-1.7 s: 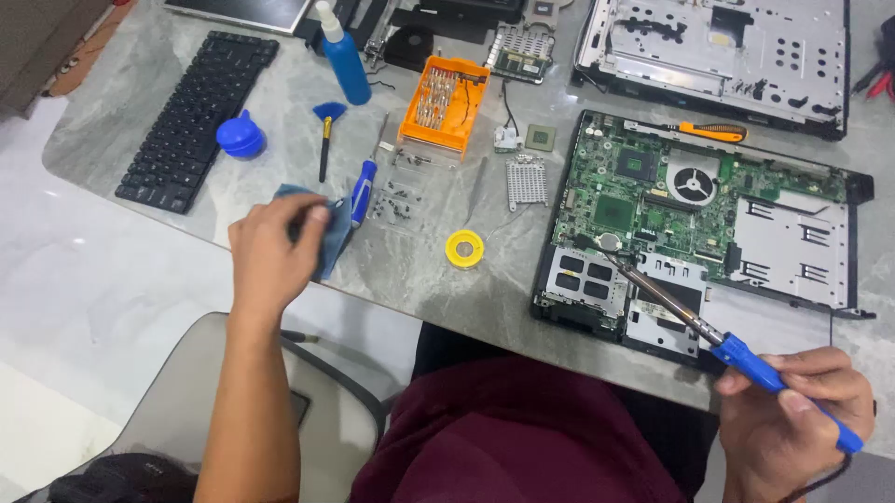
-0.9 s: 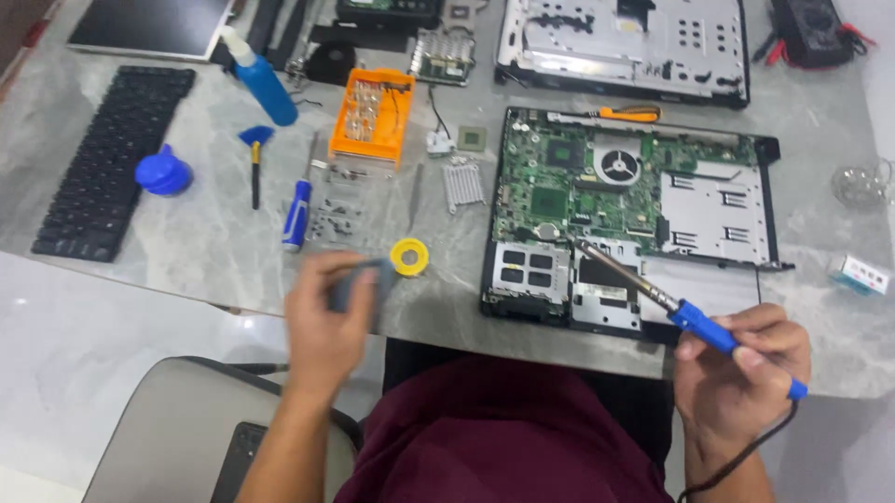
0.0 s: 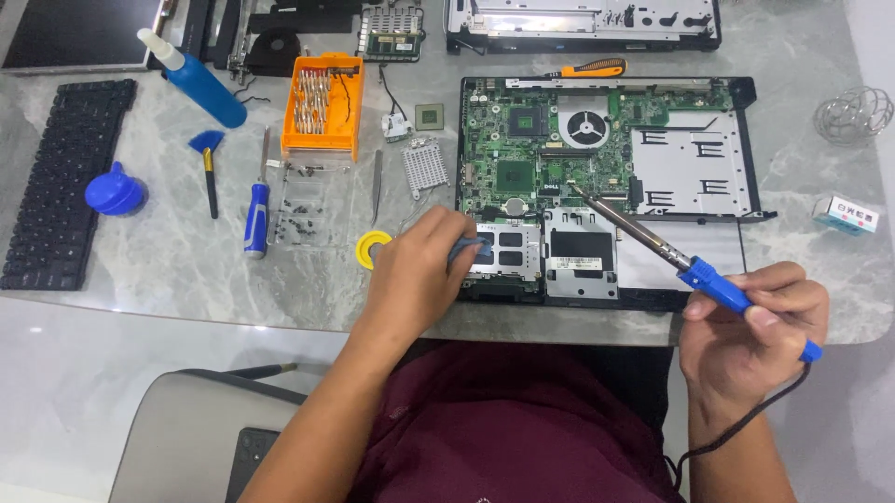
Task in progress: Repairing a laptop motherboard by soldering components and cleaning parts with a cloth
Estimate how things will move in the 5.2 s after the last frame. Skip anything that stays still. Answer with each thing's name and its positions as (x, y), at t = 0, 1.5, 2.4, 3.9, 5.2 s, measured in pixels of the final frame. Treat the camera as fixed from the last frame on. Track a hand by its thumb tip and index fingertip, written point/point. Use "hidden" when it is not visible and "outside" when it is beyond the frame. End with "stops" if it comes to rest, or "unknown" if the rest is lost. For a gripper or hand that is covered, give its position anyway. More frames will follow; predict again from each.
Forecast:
blue-handled soldering iron: (699, 275) (697, 275) (696, 275) (695, 275) (610, 299)
blue-gray cleaning cloth: (464, 250) (466, 245) (463, 245) (465, 244) (437, 246)
left hand: (475, 247)/(467, 239) (486, 241)/(474, 237) (482, 245)/(471, 240) (477, 248)/(472, 243) (456, 245)/(449, 243)
right hand: (752, 313)/(755, 313) (748, 314)/(753, 314) (749, 314)/(754, 311) (746, 311)/(750, 309) (658, 319)/(663, 321)

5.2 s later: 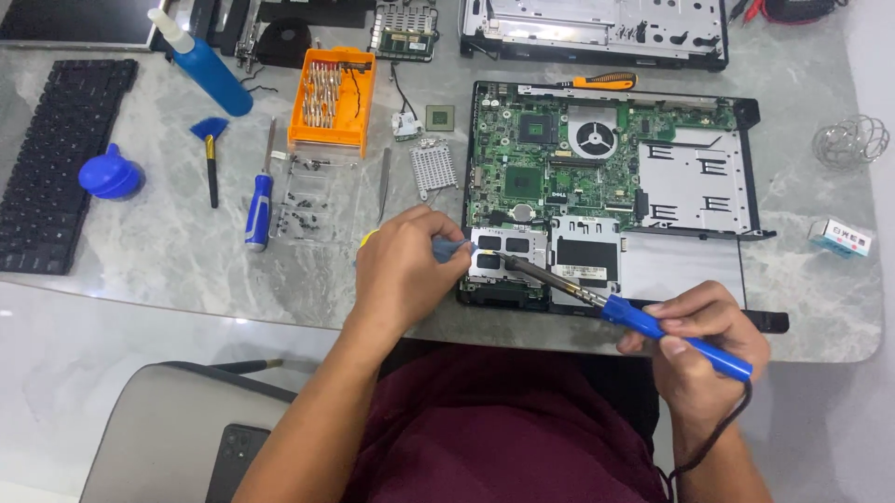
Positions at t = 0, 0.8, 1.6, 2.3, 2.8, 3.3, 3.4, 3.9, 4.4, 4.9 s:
blue-handled soldering iron: (618, 310) (605, 312) (604, 317) (674, 304) (677, 305) (677, 304) (678, 305) (680, 305) (672, 304) (679, 301)
blue-gray cleaning cloth: (446, 249) (431, 245) (441, 252) (468, 253) (467, 251) (463, 246) (466, 245) (458, 255) (390, 270) (395, 299)
left hand: (465, 248)/(457, 247) (454, 239)/(435, 225) (458, 244)/(454, 238) (490, 250)/(479, 242) (477, 258)/(475, 248) (486, 243)/(472, 230) (490, 249)/(474, 229) (479, 252)/(471, 255) (394, 262)/(391, 243) (374, 236)/(358, 240)
right hand: (665, 332)/(670, 334) (644, 335)/(653, 337) (647, 342)/(654, 342) (718, 337)/(727, 337) (722, 340)/(731, 338) (720, 339)/(729, 337) (719, 338)/(729, 339) (725, 341)/(733, 341) (717, 340)/(727, 338) (721, 345)/(716, 353)

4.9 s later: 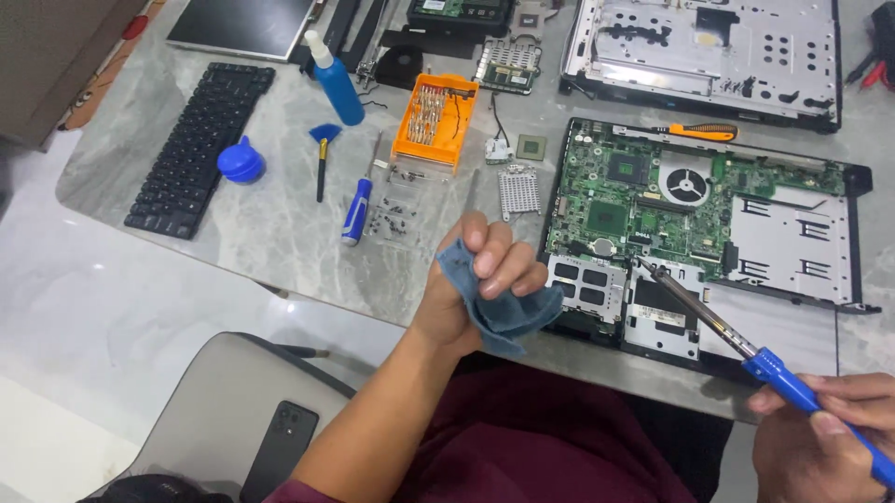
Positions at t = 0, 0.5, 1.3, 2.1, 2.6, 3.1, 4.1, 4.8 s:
blue-handled soldering iron: (765, 365) (763, 368) (690, 367) (677, 370) (671, 366) (675, 367) (806, 364) (807, 364)
blue-gray cleaning cloth: (498, 307) (494, 319) (504, 290) (504, 293) (504, 294) (506, 295) (553, 272) (553, 291)
left hand: (489, 247)/(472, 249) (468, 274)/(467, 265) (531, 288)/(532, 286) (525, 287)/(529, 288) (531, 295)/(531, 291) (532, 291)/(531, 283) (572, 276)/(576, 270) (577, 292)/(581, 285)
right hand: (812, 421)/(804, 428) (811, 412)/(824, 416) (738, 405)/(745, 401) (722, 404)/(727, 408) (716, 401)/(719, 407) (719, 406)/(727, 409) (859, 416)/(867, 419) (859, 417)/(868, 418)

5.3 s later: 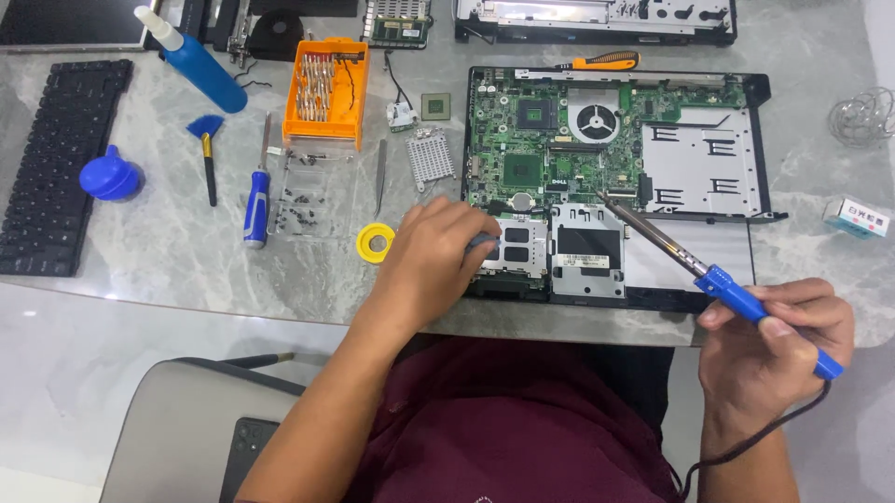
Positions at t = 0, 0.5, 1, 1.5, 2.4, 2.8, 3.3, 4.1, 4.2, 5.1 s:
blue-handled soldering iron: (716, 281) (715, 280) (715, 281) (714, 286) (714, 286) (710, 285) (713, 256) (723, 258) stops
blue-gray cleaning cloth: (480, 243) (477, 237) (481, 235) (453, 229) (472, 229) (449, 233) (442, 202) (492, 192) (493, 192) (498, 206)
left hand: (489, 245)/(489, 236) (481, 241)/(473, 207) (497, 243)/(483, 204) (461, 240)/(455, 204) (484, 235)/(478, 201) (459, 240)/(454, 209) (463, 200)/(461, 174) (485, 216)/(497, 192) (484, 214)/(496, 187) (478, 208)/(471, 211)
right hand: (763, 327)/(769, 324) (763, 325)/(772, 325) (760, 327)/(771, 325) (762, 325)/(771, 325) (761, 327)/(770, 324) (759, 325)/(768, 323) (766, 292)/(770, 290) (775, 298)/(782, 295) stops

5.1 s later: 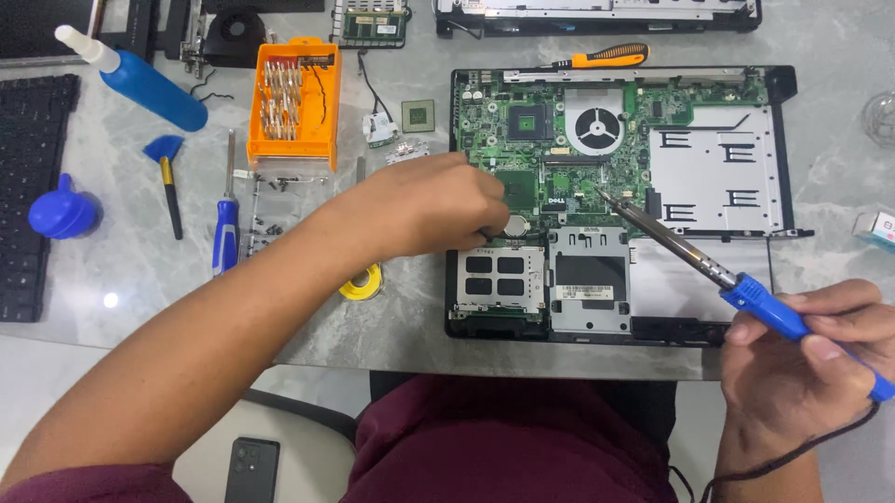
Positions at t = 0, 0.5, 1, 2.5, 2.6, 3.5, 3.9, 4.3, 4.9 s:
blue-gray cleaning cloth: (489, 232) (473, 212) (488, 225) (371, 230) (373, 226) (368, 239) (367, 240) (366, 240) (385, 244)
left hand: (467, 234)/(460, 238) (479, 230)/(485, 225) (478, 235)/(488, 228) (419, 273)/(464, 289) (415, 272)/(465, 284) (431, 291)/(467, 288) (428, 287)/(468, 287) (419, 289)/(462, 287) (471, 281)/(485, 257)

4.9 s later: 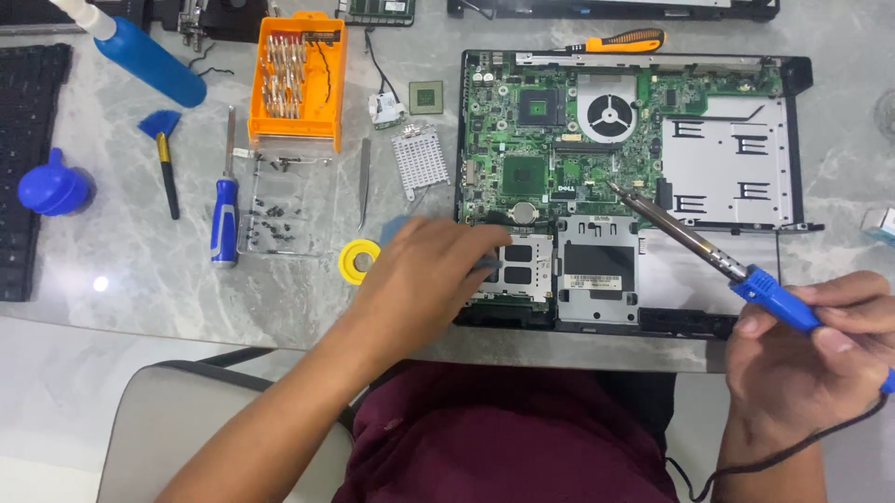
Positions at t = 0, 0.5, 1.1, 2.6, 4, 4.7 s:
left hand: (481, 270)/(497, 246) (485, 266)/(487, 236) (486, 263)/(483, 232) (484, 268)/(494, 223) (482, 266)/(496, 222) (479, 268)/(492, 231)

